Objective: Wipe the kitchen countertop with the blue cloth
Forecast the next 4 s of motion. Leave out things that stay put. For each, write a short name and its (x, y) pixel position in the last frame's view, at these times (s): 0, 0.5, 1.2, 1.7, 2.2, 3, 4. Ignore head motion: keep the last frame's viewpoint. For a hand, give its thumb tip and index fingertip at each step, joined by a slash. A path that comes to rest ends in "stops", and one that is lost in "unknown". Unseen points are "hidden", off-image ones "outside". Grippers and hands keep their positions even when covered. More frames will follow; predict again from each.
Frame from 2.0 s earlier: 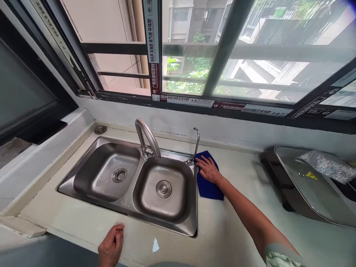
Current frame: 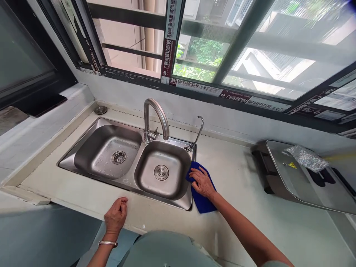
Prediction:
blue cloth: (202, 188) (200, 225) (158, 216) (194, 231) (208, 215) (197, 228) (97, 199)
left hand: (122, 203)/(126, 200) (123, 203)/(127, 201) (122, 203)/(127, 201) (121, 202)/(126, 199) (121, 202)/(126, 200) (122, 206)/(127, 204) (61, 225)/(71, 226)
right hand: (195, 182)/(189, 179) (193, 218)/(184, 209) (147, 208)/(145, 195) (183, 224)/(177, 207) (200, 208)/(193, 194) (187, 216)/(186, 202) (85, 197)/(90, 179)

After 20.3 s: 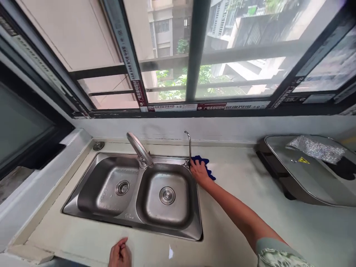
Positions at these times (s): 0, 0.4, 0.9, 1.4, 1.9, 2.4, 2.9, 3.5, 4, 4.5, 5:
blue cloth: (202, 167) (203, 187) (199, 175) (199, 177) (194, 167) (196, 168) (212, 226) (201, 167) (201, 151) (207, 193) (232, 256)
right hand: (192, 172)/(189, 168) (196, 197)/(193, 191) (192, 180)/(190, 176) (193, 185)/(191, 181) (193, 174)/(192, 168) (194, 176)/(192, 170) (217, 243)/(204, 226) (199, 176)/(197, 165) (197, 158)/(196, 150) (204, 202)/(201, 188) outside/(225, 248)

